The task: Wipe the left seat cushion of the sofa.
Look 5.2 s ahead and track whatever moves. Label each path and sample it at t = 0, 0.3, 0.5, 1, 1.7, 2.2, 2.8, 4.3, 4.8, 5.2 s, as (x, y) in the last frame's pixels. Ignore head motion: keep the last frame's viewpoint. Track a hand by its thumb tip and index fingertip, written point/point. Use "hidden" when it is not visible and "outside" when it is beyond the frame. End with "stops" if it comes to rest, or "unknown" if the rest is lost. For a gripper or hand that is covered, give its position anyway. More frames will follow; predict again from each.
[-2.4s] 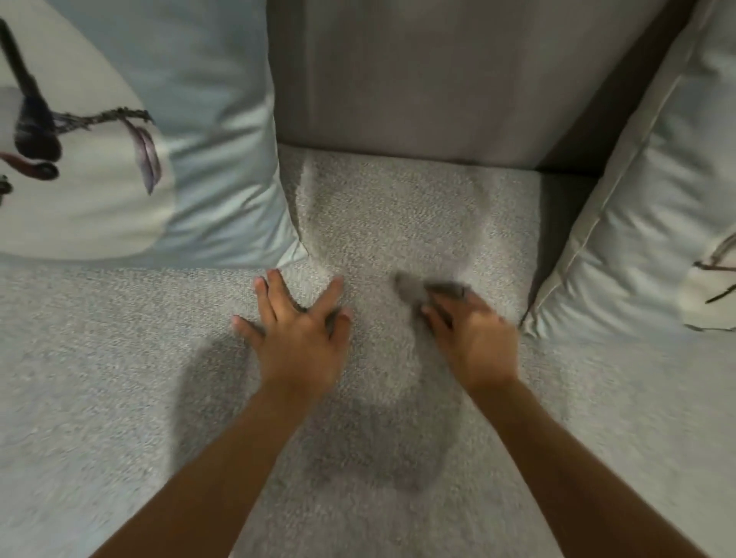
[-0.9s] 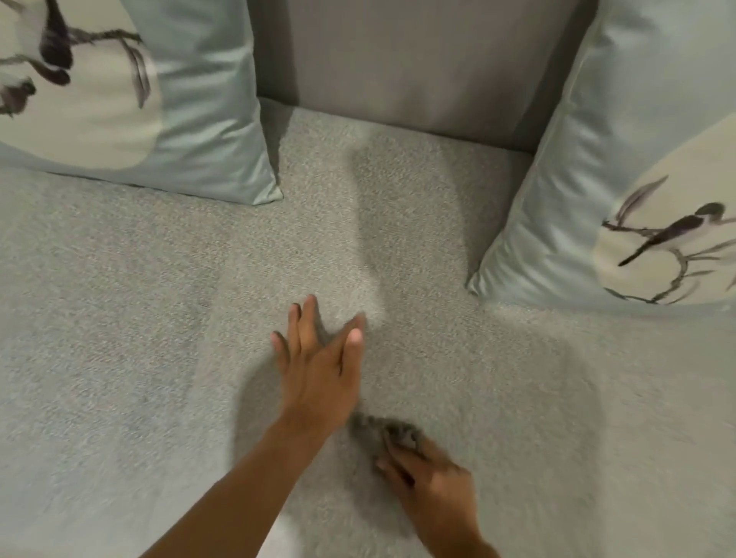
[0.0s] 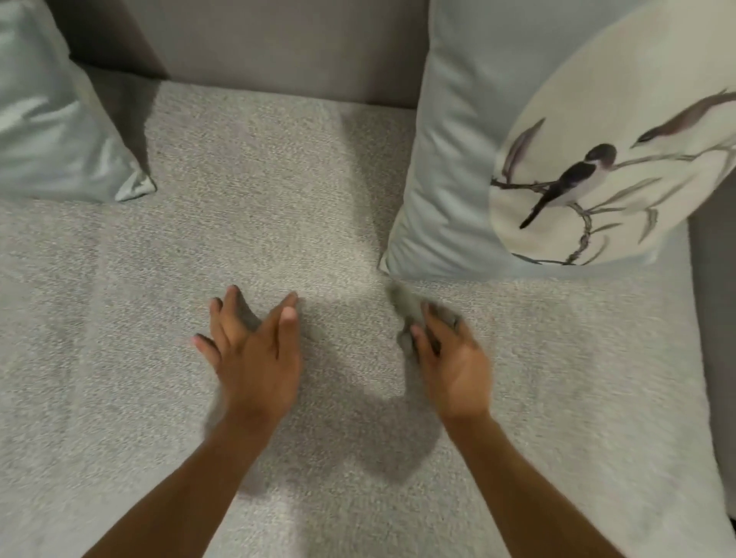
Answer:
small gray cleaning cloth: (419, 313) (466, 297) (468, 352) (456, 386) (444, 526) (600, 392) (658, 252) hidden hidden hidden
left hand: (284, 311)/(296, 299) (388, 329)/(390, 315) (419, 338)/(417, 319) (367, 408)/(364, 385) (375, 460)/(357, 422) (562, 382)/(534, 349) (619, 304)/(594, 281) (637, 386)/(607, 354) outside/(721, 364) outside
right hand: (416, 327)/(424, 309) (463, 303)/(467, 287) (465, 364)/(464, 344) (438, 416)/(442, 383) outside/(419, 517) (602, 416)/(590, 373) (661, 254)/(673, 222) unknown

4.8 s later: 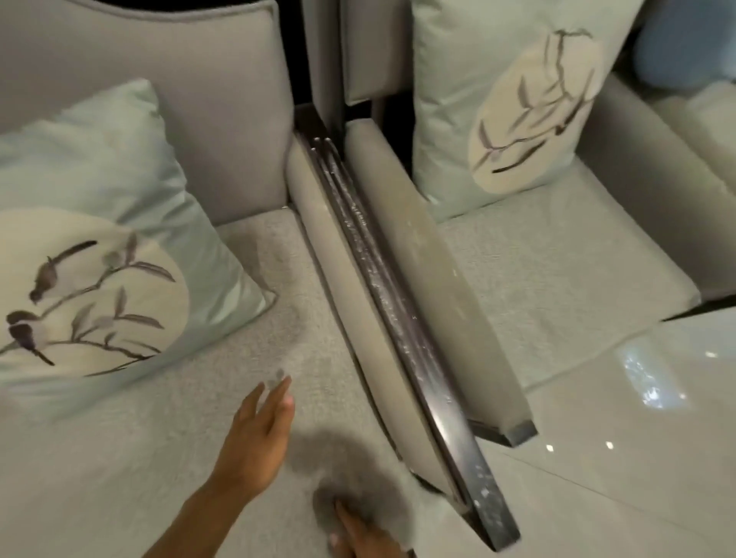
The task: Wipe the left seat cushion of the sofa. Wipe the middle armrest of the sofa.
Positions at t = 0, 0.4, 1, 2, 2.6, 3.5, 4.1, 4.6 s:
small gray cleaning cloth: hidden hidden (498, 532) (437, 401) (420, 360) (371, 271) (377, 260) (373, 251)
left hand: (286, 396)/(289, 376) (409, 415)/(417, 386) (427, 440)/(428, 400) (383, 429)/(403, 396) (387, 426)/(405, 401) (366, 336)/(381, 318) (378, 310)/(376, 296) (369, 317)/(376, 305)

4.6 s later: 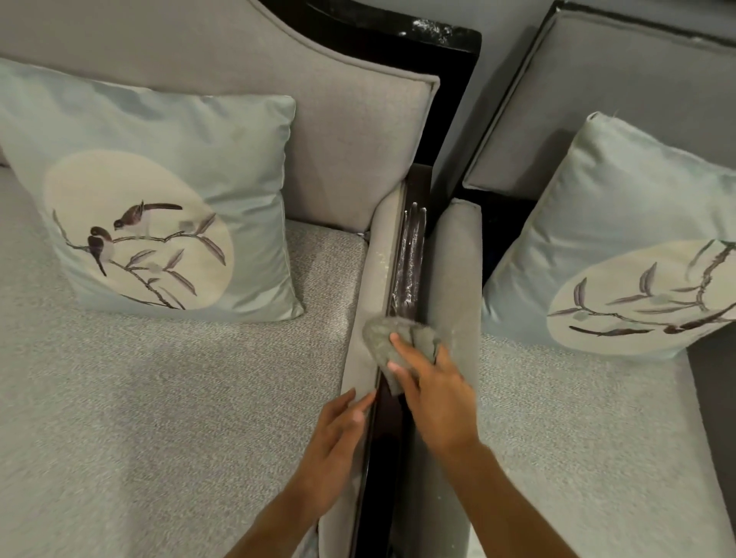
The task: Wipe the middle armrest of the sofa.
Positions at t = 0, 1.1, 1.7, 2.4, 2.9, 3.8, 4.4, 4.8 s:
small gray cleaning cloth: (401, 346) (408, 307) (413, 235) (418, 223) (421, 200) (426, 182) stops
left hand: (360, 407)/(375, 394) (366, 383)/(376, 368) (398, 300)/(394, 270) (399, 267)/(400, 235) (403, 262)/(401, 232) stops
right hand: (392, 363)/(393, 332) (402, 320)/(404, 297) (411, 244)/(411, 222) (414, 234)/(412, 214) (416, 210)/(421, 189) (415, 182)/(422, 184) (416, 185)/(419, 174) (414, 187)/(419, 176)

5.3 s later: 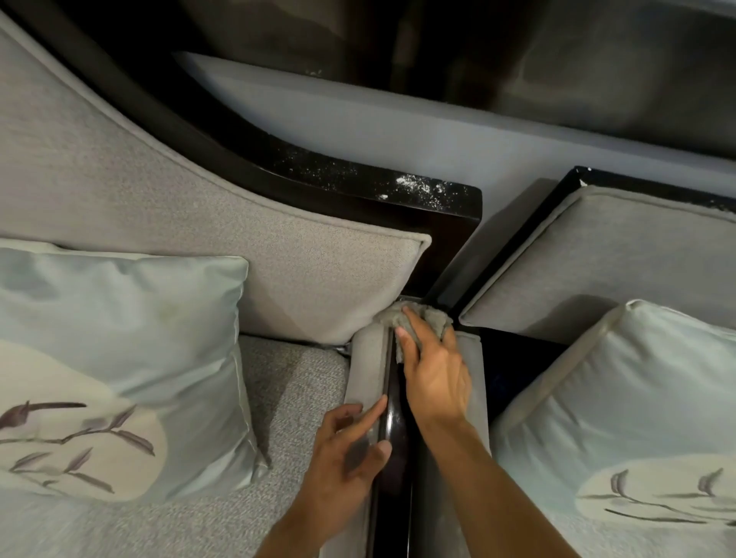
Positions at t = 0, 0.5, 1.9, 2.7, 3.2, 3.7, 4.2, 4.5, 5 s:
small gray cleaning cloth: (414, 322) (411, 314) (408, 378) (366, 417) (362, 415) (366, 398) (360, 400) (341, 522) (332, 526)
left hand: (391, 447)/(385, 401) (389, 445)/(385, 403) outside/(333, 513) outside/(333, 504) outside/(331, 501) outside/(329, 502) outside/(331, 504) outside/(320, 523) outside
right hand: (403, 329)/(409, 305) (397, 318)/(404, 293) (400, 389)/(412, 352) (356, 431)/(374, 423) (353, 429)/(367, 413) (358, 400)/(370, 378) (359, 401)/(371, 387) (337, 533)/(351, 506) (329, 533)/(341, 507)

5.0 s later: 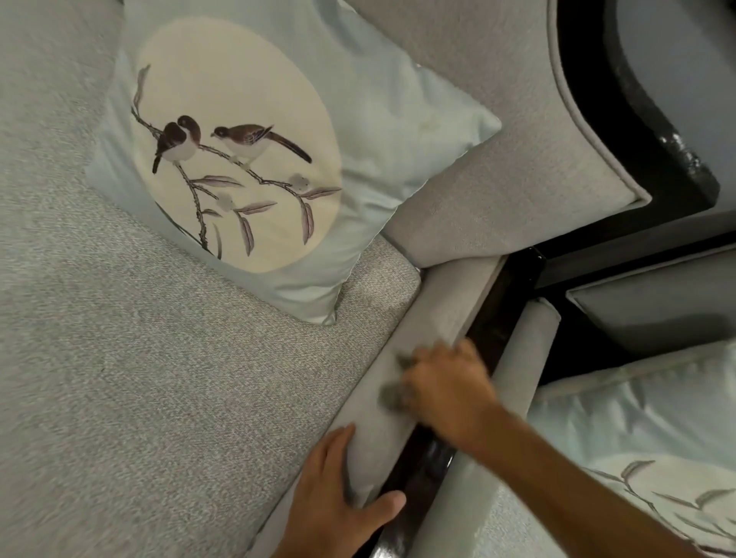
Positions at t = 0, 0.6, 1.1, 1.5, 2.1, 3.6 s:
small gray cleaning cloth: (403, 384) (489, 263) (461, 273) (422, 304) (430, 282) (330, 453)
left hand: (407, 506)/(354, 417) (408, 497)/(369, 403) (417, 496)/(374, 403) (401, 457)/(370, 397) (407, 485)/(364, 396) outside
right hand: (402, 386)/(412, 376) (494, 270)/(500, 275) (440, 279)/(458, 275) (412, 306)/(424, 299) (424, 285)/(444, 275) (324, 459)/(342, 444)

